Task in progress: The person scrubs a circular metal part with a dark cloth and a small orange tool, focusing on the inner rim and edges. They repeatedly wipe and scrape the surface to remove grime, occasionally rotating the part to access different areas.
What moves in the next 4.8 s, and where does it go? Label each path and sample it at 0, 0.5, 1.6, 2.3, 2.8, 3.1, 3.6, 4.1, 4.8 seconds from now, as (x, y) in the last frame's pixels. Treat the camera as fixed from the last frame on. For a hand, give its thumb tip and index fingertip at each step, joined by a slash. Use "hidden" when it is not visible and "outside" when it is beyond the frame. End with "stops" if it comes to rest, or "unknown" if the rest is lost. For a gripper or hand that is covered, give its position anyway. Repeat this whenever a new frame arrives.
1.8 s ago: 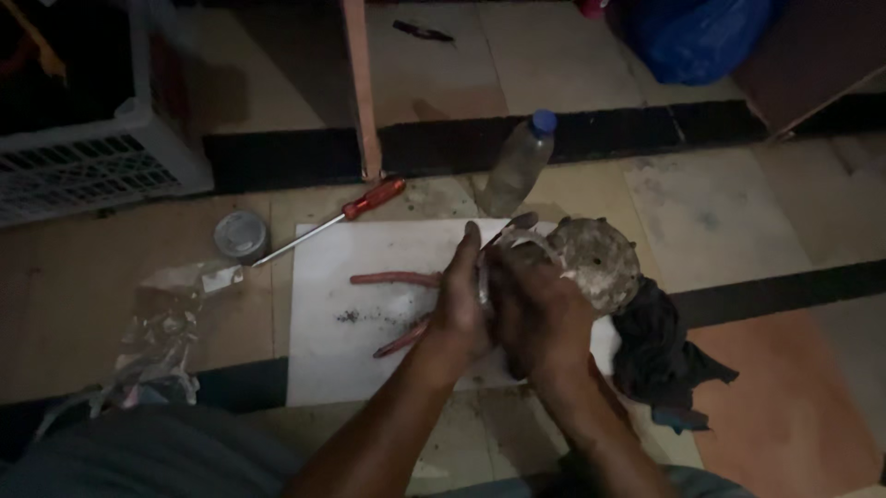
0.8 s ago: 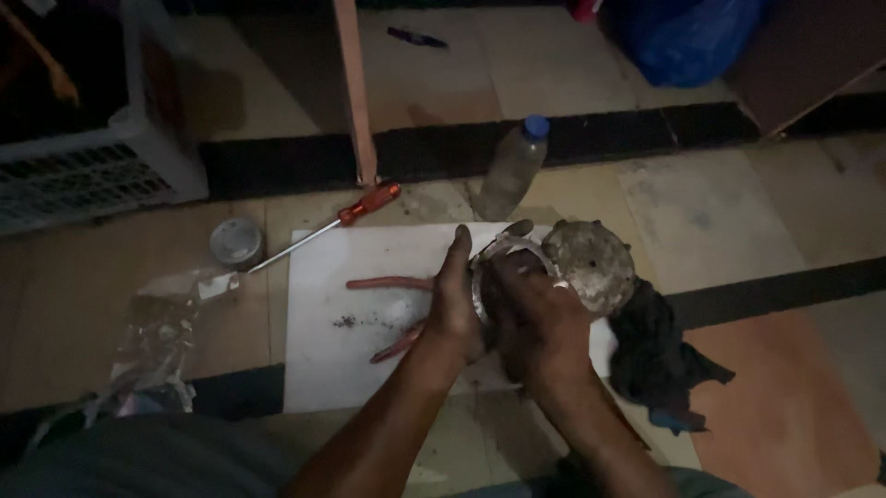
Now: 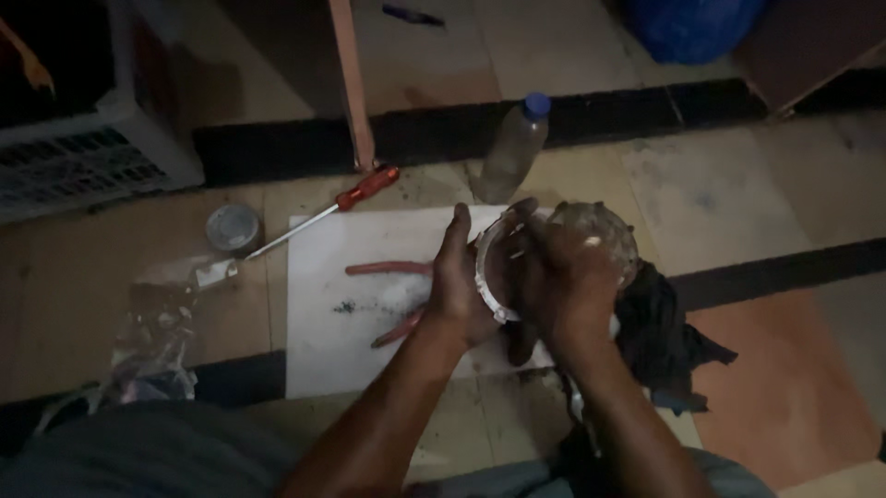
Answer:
orange hacksaw blade: hidden (626, 331) hidden hidden (606, 353) (614, 329) (628, 315) (624, 310) (617, 303)
left hand: (454, 210)/(533, 209) (465, 212)/(538, 212) (473, 223)/(534, 216) (468, 222)/(530, 224) (457, 215)/(530, 226) (462, 210)/(542, 214) (460, 221)/(527, 238) (455, 220)/(514, 240) (462, 208)/(548, 229)
right hand: (509, 274)/(507, 254) (549, 264)/(544, 241) (518, 272)/(508, 258) (518, 279)/(506, 252) (509, 286)/(495, 252) (515, 281)/(507, 237) (519, 292)/(508, 254) (521, 291)/(508, 256) (520, 269)/(509, 237)

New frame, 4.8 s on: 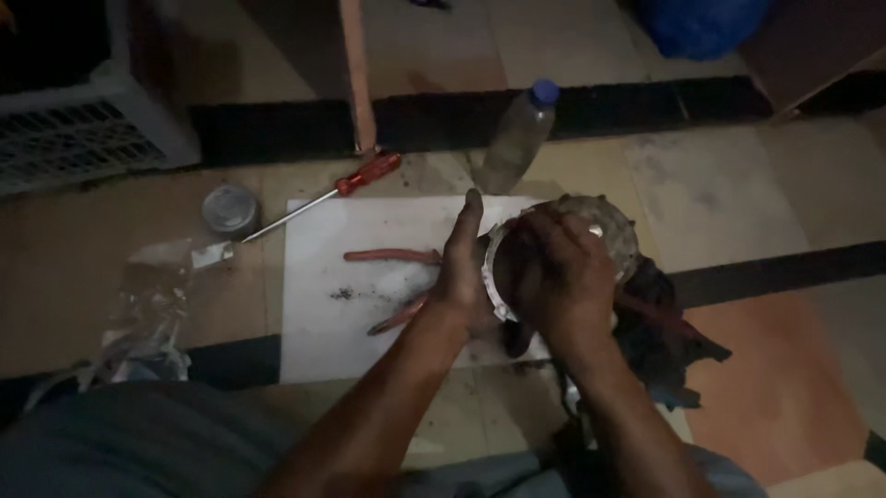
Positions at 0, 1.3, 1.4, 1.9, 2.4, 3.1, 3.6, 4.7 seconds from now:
toothed metal clutch ring: (529, 266) (522, 270) (522, 269) (518, 255) (518, 257) (505, 270) (533, 271) (524, 264)
orange hacksaw blade: (626, 299) hidden hidden (512, 368) (504, 361) (519, 337) (681, 315) hidden
left hand: (468, 199)/(555, 222) (462, 212)/(539, 206) (458, 212)/(532, 202) (444, 209)/(524, 226) (455, 203)/(533, 202) (468, 217)/(534, 233) (451, 202)/(545, 199) (452, 200)/(541, 197)
right hand: (527, 263)/(516, 229) (535, 258)/(526, 233) (521, 254)/(525, 227) (501, 256)/(509, 221) (504, 251)/(516, 208) (515, 240)/(530, 205) (588, 248)/(574, 208) (510, 268)/(510, 226)

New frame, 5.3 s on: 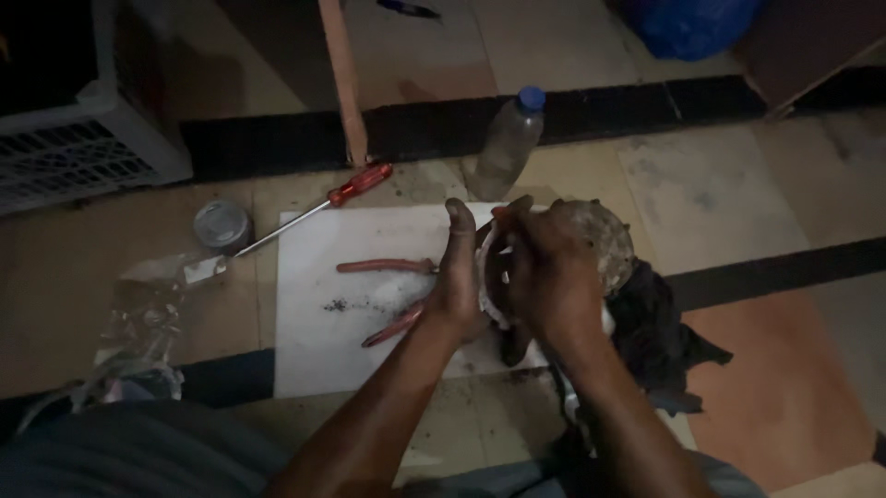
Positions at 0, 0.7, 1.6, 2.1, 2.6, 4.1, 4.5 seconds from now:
toothed metal clutch ring: (519, 271) (505, 268) (511, 260) stops
orange hacksaw blade: (504, 217) (611, 314) (590, 307) (590, 321) (589, 325) (569, 351) (590, 333)
left hand: (445, 207)/(524, 205) (422, 196)/(527, 197) (437, 195)/(533, 198) (434, 187)/(542, 197) (439, 202)/(531, 222) (428, 207)/(520, 204) (430, 202)/(522, 190)
right hand: (511, 252)/(501, 227) (528, 260)/(517, 217) (481, 274)/(472, 250) (488, 261)/(490, 234) (484, 278)/(478, 254) (486, 259)/(486, 227) (496, 251)/(494, 217)

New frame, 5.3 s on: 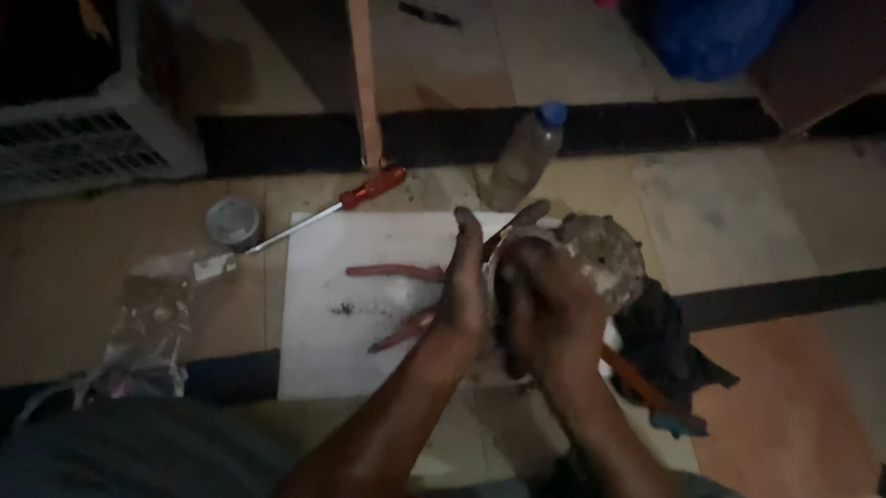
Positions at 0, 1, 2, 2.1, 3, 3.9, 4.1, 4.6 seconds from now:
toothed metal clutch ring: (525, 274) (461, 236) (455, 224) (453, 210) (436, 207) (512, 258) (522, 245) (530, 253)
orange hacksaw blade: (606, 354) (521, 243) (541, 345) (543, 356) (534, 340) (554, 389) hidden hidden
dark cloth rag: (660, 350) (660, 350) (489, 260) (561, 249) (599, 247) (627, 262) stops
left hand: (454, 207)/(550, 202) (400, 189)/(441, 187) (370, 177)/(450, 161) (351, 179)/(443, 154) (359, 145)/(431, 140) (428, 180)/(537, 193) (441, 195)/(539, 195) (488, 214)/(543, 211)
right hand: (525, 269)/(517, 244) (525, 258)/(534, 233) (520, 334)/(514, 303) (585, 286)/(613, 279) (662, 243)/(703, 224) (610, 258)/(592, 243) (500, 291)/(497, 269) (513, 274)/(516, 265)

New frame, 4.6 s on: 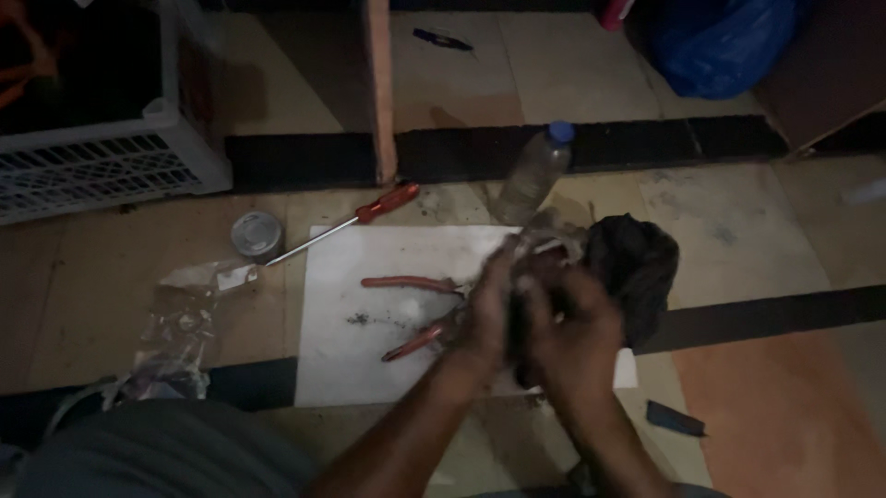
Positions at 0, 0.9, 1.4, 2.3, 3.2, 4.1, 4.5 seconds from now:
toothed metal clutch ring: (541, 268) (526, 270) (524, 270) (549, 269) (526, 278) (546, 267) (537, 270)
left hand: (500, 230)/(554, 228) (477, 221)/(553, 224) (479, 220)/(557, 225) (484, 231)/(553, 231) (485, 222)/(556, 235) (484, 220)/(550, 230) (478, 218)/(553, 219)
right hand: (525, 288)/(527, 280) (506, 289)/(509, 268) (510, 287)/(515, 271) (516, 295)/(522, 289) (509, 300)/(514, 287) (513, 287)/(519, 273) (512, 291)/(517, 276)

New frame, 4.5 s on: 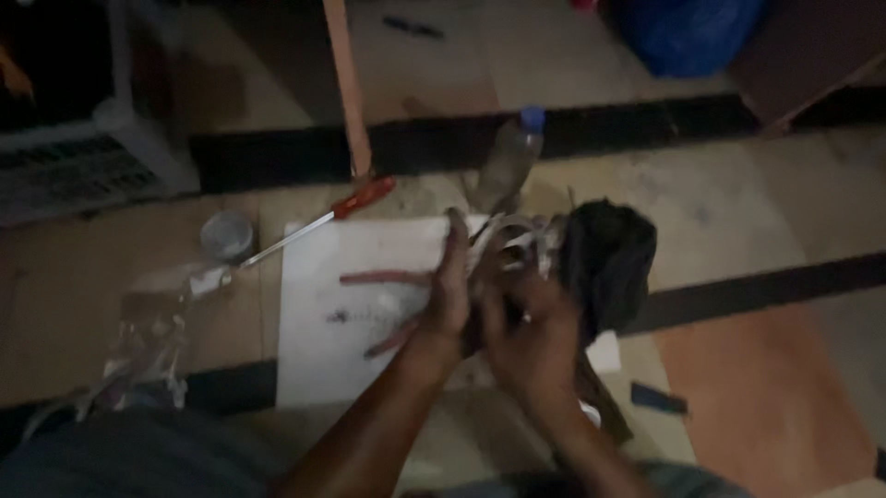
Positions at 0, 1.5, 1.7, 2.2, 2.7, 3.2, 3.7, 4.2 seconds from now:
toothed metal clutch ring: (509, 264) (508, 280) (516, 283) (511, 281) (520, 282) (521, 289) (519, 284) (518, 282)
orange hacksaw blade: hidden hidden (536, 377) (549, 398) (546, 399) (549, 407) (550, 407) hidden
left hand: (446, 215)/(524, 212) (444, 229)/(527, 229) (444, 229)/(527, 225) (442, 219)/(524, 213) (462, 222)/(536, 216) (478, 229)/(535, 231) (485, 231)/(539, 229) (486, 234)/(544, 228)
right hand: (483, 288)/(488, 272) (504, 272)/(505, 261) (513, 247)/(521, 238) (511, 274)/(515, 261) (514, 262)/(520, 252) (520, 265)/(524, 255) (515, 263)/(518, 249) (509, 269)/(513, 257)

